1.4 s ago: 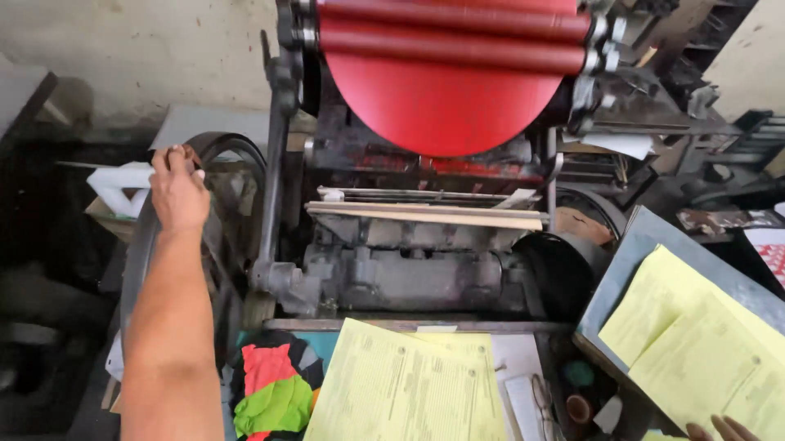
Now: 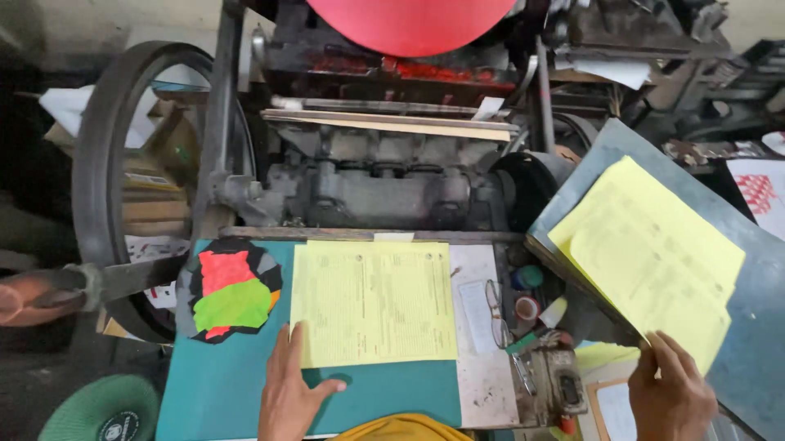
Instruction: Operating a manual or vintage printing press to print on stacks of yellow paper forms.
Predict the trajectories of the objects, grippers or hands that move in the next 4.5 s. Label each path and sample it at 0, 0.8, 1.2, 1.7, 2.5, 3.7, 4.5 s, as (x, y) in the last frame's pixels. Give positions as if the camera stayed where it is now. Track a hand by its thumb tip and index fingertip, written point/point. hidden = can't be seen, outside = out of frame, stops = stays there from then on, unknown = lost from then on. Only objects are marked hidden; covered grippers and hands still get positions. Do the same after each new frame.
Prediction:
yellow paper form: hidden (397, 141) (383, 184) (368, 298) (384, 299) hidden hidden
yellow paper form: (650, 276) (623, 265) (459, 179) (395, 165) hidden (373, 302) (387, 302)
yellow paper form: hidden hidden (527, 186) (527, 186) (653, 278) (367, 162) hidden
yellow paper form: hidden hidden hidden hidden hidden (612, 249) (653, 279)
left hand: (333, 373)/(290, 326) (373, 280)/(356, 246) (369, 227)/(365, 200) (320, 359)/(316, 326) (357, 360)/(323, 293) (339, 363)/(313, 312) (361, 365)/(325, 300)
right hand: (648, 352)/(658, 348) (629, 332)/(626, 310) (531, 217)/(514, 207) (452, 177)/(432, 162) (667, 367)/(667, 347) (427, 214)/(425, 188) (659, 360)/(662, 344)

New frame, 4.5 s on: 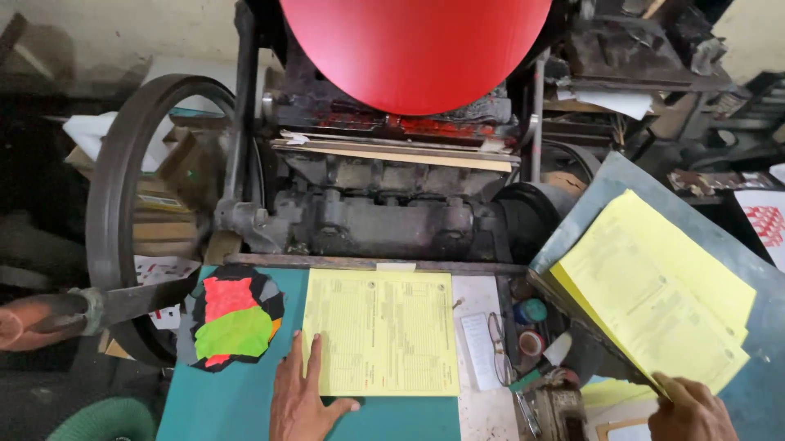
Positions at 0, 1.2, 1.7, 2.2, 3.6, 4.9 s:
yellow paper form: hidden (356, 336) (379, 328) (379, 328) hidden hidden
yellow paper form: (650, 306) (384, 191) hidden hidden (378, 326) (382, 370)
yellow paper form: hidden (616, 274) (636, 290) (629, 294) hidden (367, 285)
yellow paper form: hidden hidden hidden (681, 249) (644, 280) (398, 185)
left hand: (353, 400)/(316, 332) (326, 398)/(309, 353) (340, 399)/(311, 338) (363, 321)/(343, 288) (353, 396)/(319, 332) (328, 331)/(331, 313)
right hand: (660, 391)/(664, 374) (424, 228)/(423, 206) (623, 359)/(653, 341) (646, 369)/(630, 345) (580, 335)/(623, 308) (449, 210)/(437, 208)

